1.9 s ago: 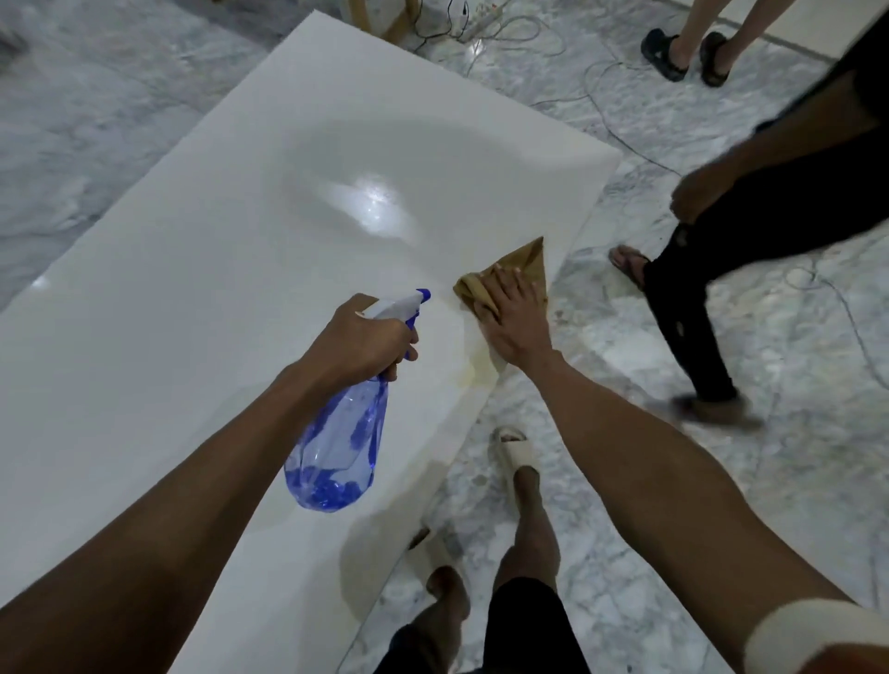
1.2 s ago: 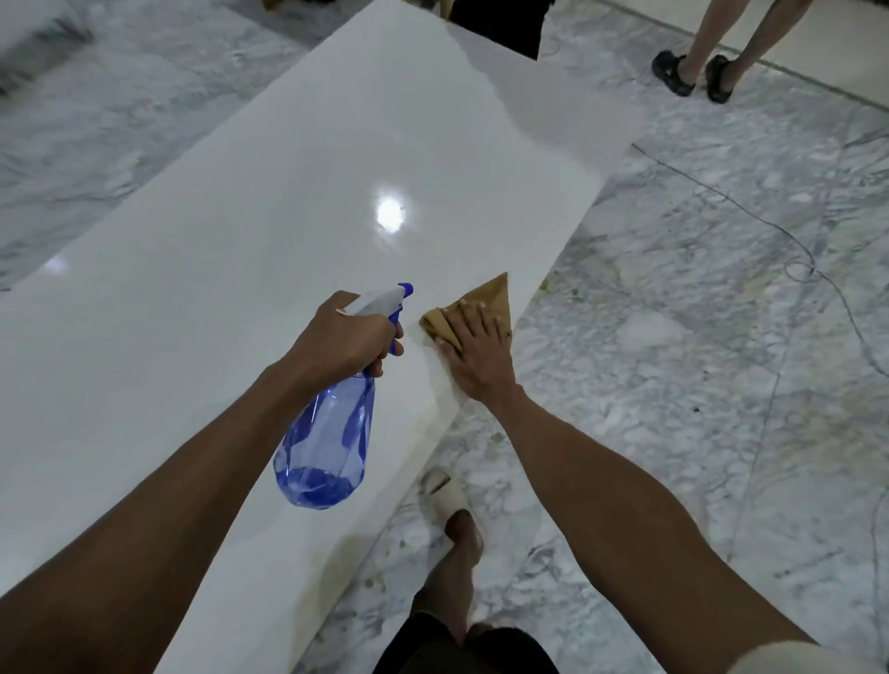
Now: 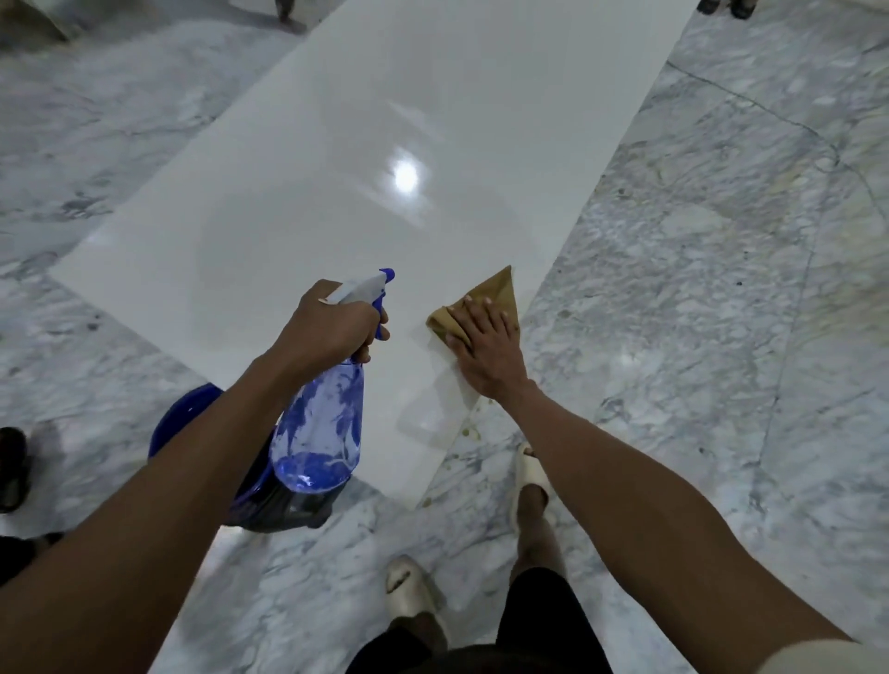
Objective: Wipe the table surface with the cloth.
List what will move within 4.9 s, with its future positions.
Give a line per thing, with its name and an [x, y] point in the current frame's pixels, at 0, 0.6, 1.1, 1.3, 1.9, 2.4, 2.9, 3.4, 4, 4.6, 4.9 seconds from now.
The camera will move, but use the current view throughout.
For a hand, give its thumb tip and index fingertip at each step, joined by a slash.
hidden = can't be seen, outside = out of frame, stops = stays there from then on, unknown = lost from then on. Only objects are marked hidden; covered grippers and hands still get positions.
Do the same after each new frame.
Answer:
blue spray bottle: [328, 391] [257, 521] [254, 578] [243, 595] [496, 303] [758, 84] outside outside outside outside outside
brown cloth: [479, 307] [408, 436] [396, 480] [393, 518] [755, 208] [885, 51] outside outside outside outside outside
left hand: [363, 321]/[378, 325] [299, 450]/[320, 446] [296, 502]/[319, 493] [286, 510]/[313, 498] [597, 193]/[619, 195] [835, 6]/[859, 15] outside outside outside outside outside
right hand: [452, 336]/[454, 308] [380, 475]/[377, 442] [378, 524]/[369, 499] [396, 494]/[391, 470] [775, 170]/[727, 167] outside/[865, 23] outside outside outside outside outside

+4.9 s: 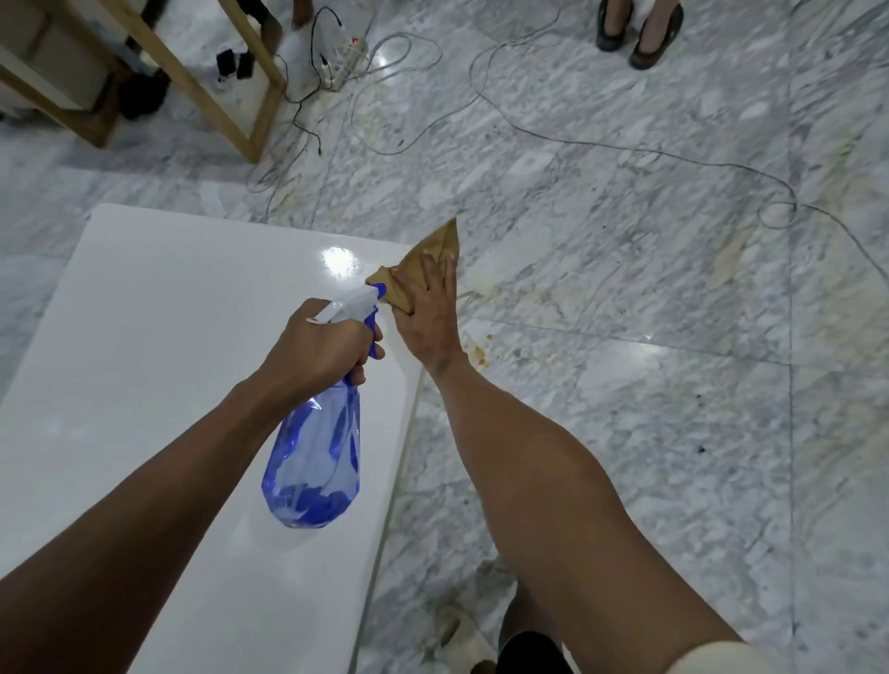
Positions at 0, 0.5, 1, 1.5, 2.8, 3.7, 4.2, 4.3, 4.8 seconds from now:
blue spray bottle: [321, 417] [289, 549] outside outside outside outside outside outside hidden
brown cloth: [421, 267] [404, 347] [370, 476] [344, 571] outside outside outside outside outside
left hand: [352, 335]/[372, 342] [322, 471]/[345, 466] [258, 673]/[283, 670] outside outside outside outside outside unknown
right hand: [398, 297]/[399, 270] [378, 384]/[379, 355] [340, 511]/[338, 486] [306, 627]/[315, 581] outside outside outside outside outside

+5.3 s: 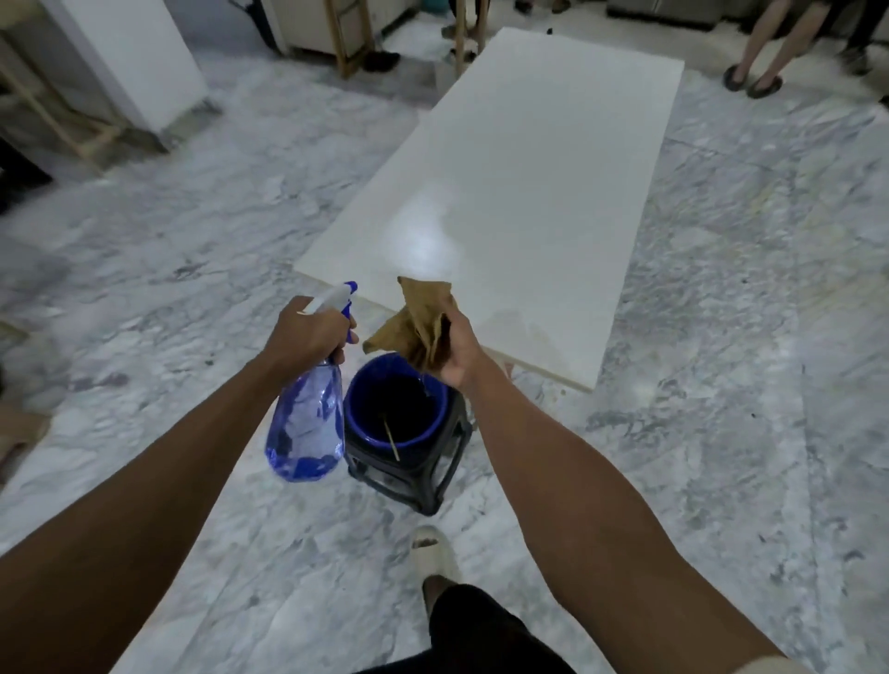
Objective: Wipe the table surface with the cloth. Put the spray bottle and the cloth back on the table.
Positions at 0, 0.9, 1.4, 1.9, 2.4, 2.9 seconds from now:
blue spray bottle: [310, 392] [181, 189] [273, 124] [357, 130] [393, 156] [387, 153]
brown cloth: [415, 324] [304, 194] [363, 196] [366, 205] [378, 240] [377, 235]
left hand: [335, 328]/[347, 334] [219, 161]/[219, 164] [300, 101]/[309, 114] [382, 110]/[381, 133] [405, 153]/[410, 155] [397, 154]/[412, 147]
right hand: [435, 293]/[405, 313] [300, 186]/[302, 197] [362, 187]/[376, 194] [379, 190]/[382, 199] [369, 217]/[383, 241] [373, 220]/[392, 233]

